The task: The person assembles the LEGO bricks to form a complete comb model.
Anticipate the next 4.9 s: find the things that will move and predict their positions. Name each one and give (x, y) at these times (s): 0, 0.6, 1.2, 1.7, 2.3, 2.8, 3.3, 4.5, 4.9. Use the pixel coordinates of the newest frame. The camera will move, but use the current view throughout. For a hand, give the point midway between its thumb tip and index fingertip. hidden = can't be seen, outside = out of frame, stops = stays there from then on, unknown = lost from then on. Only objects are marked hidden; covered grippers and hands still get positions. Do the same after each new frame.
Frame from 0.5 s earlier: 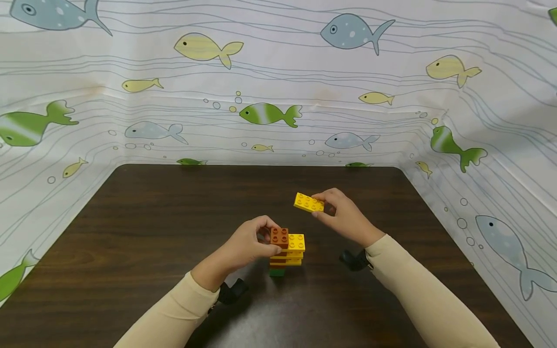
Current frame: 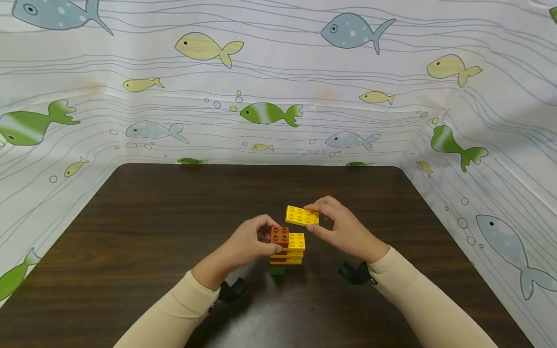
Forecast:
yellow 2x4 LEGO plate: (302, 216) (293, 226) (290, 230) stops
right hand: (302, 220) (293, 232) (290, 235) (290, 237) (289, 238) (289, 238) (289, 238) (294, 234) (294, 246)

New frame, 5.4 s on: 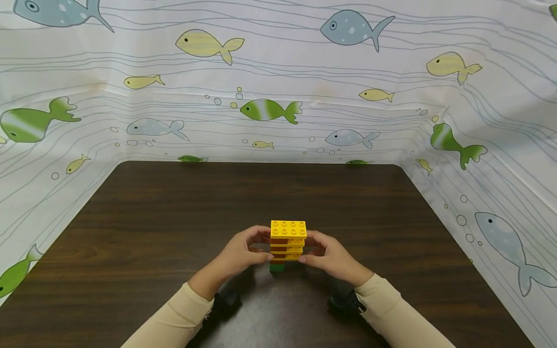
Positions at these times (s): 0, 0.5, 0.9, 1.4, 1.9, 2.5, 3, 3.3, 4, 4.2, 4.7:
yellow 2x4 LEGO plate: (288, 229) (289, 229) (288, 224) (286, 208) (286, 199) (285, 196) (285, 196) (285, 195) (282, 198) stops
green, brown and yellow LEGO comb assembly: (283, 249) (283, 250) (283, 247) (283, 239) (282, 233) (282, 229) stops
left hand: (269, 247) (269, 248) (270, 246) (269, 237) (268, 228) (270, 225) stops
right hand: (293, 248) (292, 249) (292, 246) (292, 236) (293, 231) (293, 227) stops

